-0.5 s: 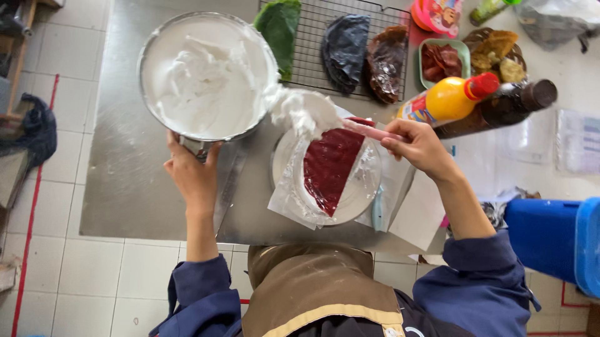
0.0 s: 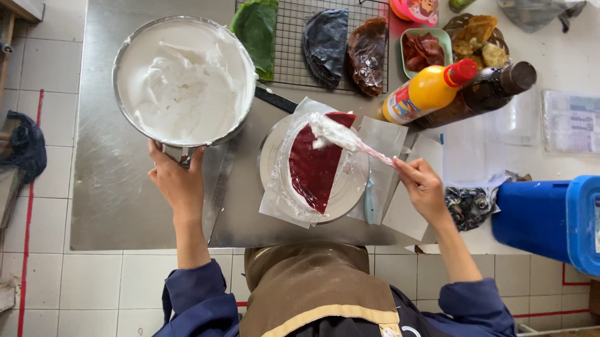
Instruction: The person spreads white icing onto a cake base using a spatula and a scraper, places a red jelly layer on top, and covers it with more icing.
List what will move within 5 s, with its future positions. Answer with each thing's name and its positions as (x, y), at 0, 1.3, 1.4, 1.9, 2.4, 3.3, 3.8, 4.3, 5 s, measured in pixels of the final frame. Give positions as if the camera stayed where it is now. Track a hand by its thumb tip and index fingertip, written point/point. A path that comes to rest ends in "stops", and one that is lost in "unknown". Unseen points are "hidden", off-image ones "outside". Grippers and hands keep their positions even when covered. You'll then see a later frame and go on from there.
pink spatula: (361, 147) (245, 89) (254, 94) stops
offset spatula with light blue handle: (370, 184) (370, 184) (370, 184) (370, 184) (392, 190) (361, 135) (383, 152) (377, 158) (377, 155)
left hand: (204, 149)/(149, 133) (249, 183)/(229, 172) (265, 187)/(253, 174) (265, 145)/(260, 138) (285, 119)/(285, 112) (298, 114)/(297, 108) stops
right hand: (397, 177)/(393, 161) (263, 92)/(253, 68) (296, 95)/(285, 68) (356, 208)/(369, 204) (387, 215)/(391, 212) (367, 139)/(364, 130) (390, 167)/(390, 154) (378, 176)/(382, 168) (374, 177)/(377, 170)

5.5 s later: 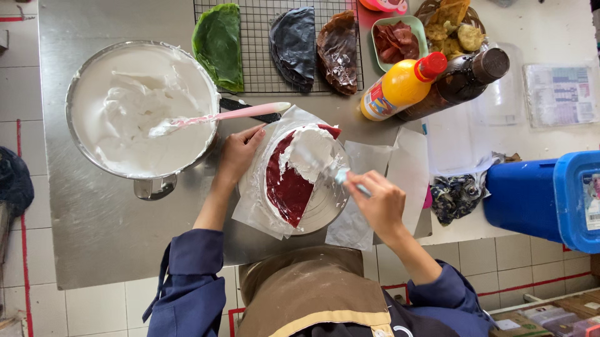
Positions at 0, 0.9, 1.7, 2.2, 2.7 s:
offset spatula with light blue handle: (338, 174) (339, 162) (320, 171) (320, 169) (323, 181)
right hand: (350, 181)/(353, 176) (349, 171)/(354, 169) (331, 178)/(332, 175) (329, 177)/(333, 173) (335, 185)/(338, 182)

